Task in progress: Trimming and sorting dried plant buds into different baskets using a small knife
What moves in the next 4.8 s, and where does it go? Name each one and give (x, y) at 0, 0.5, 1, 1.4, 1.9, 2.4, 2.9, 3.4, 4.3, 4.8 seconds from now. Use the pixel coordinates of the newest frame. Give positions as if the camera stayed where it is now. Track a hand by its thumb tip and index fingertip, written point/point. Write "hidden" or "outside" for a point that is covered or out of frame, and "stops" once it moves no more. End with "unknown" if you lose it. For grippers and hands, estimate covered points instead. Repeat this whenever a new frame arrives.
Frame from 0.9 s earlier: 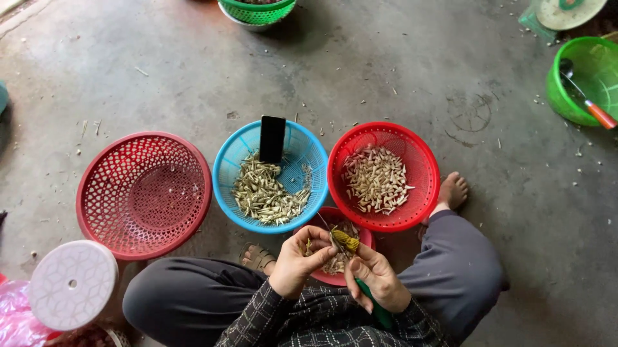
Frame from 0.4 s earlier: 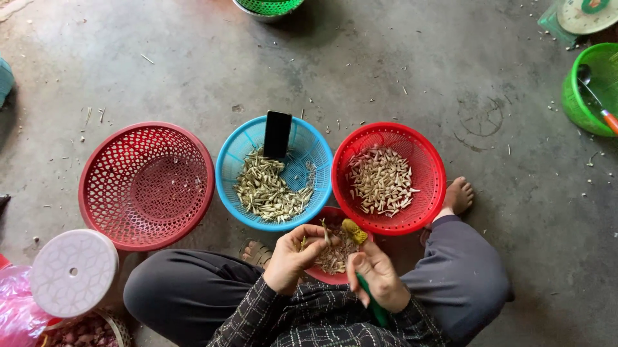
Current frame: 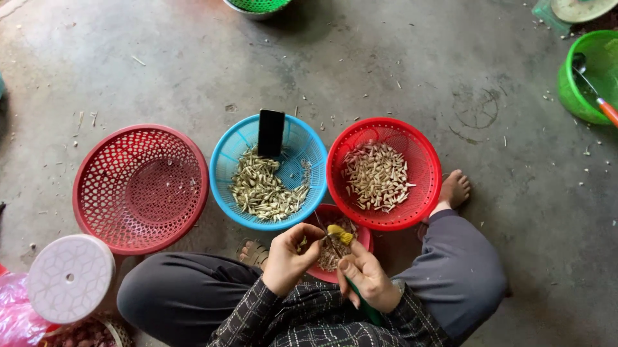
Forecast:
small green-handled knife: (348, 277) (398, 271) (367, 271) (338, 274) stops
pale dried plant bud: hidden hidden hidden (318, 230) (317, 234) (318, 236) (317, 237) stops
left hand: (318, 246)/(323, 238) (371, 236)/(370, 227) (324, 212)/(339, 204) (312, 234)/(320, 220) (308, 239)/(310, 232) (310, 242)/(311, 234) (311, 243)/(311, 238) (310, 248)/(308, 237) (303, 247)/(305, 243) (311, 246)/(314, 240)
right hand: (342, 263)/(333, 232) (403, 244)/(409, 218) (367, 254)/(362, 223) (335, 259)/(324, 233) (330, 266)/(326, 237) (330, 266)/(325, 237) (328, 264)/(323, 239) (325, 268)/(319, 240) (335, 258)/(322, 233) (332, 260)/(319, 237)

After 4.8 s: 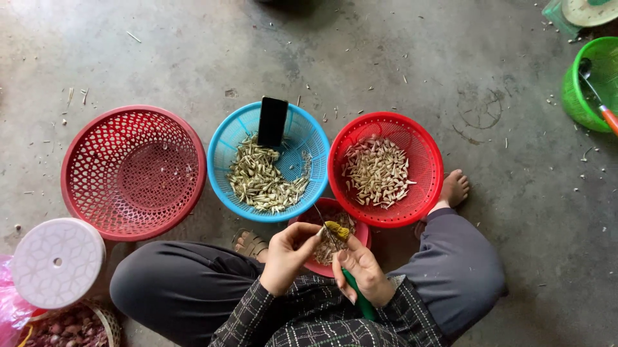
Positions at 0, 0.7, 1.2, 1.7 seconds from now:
small green-handled knife: (343, 264) (340, 264) (346, 267) (396, 262)
pale dried plant bud: (321, 231) (321, 234) (334, 243) hidden
left hand: (318, 239)/(321, 233) (314, 238)/(318, 231) (330, 249)/(331, 228) (362, 204)/(368, 181)
right hand: (341, 254)/(327, 229) (337, 258)/(324, 236) (344, 259)/(337, 234) (399, 246)/(405, 220)

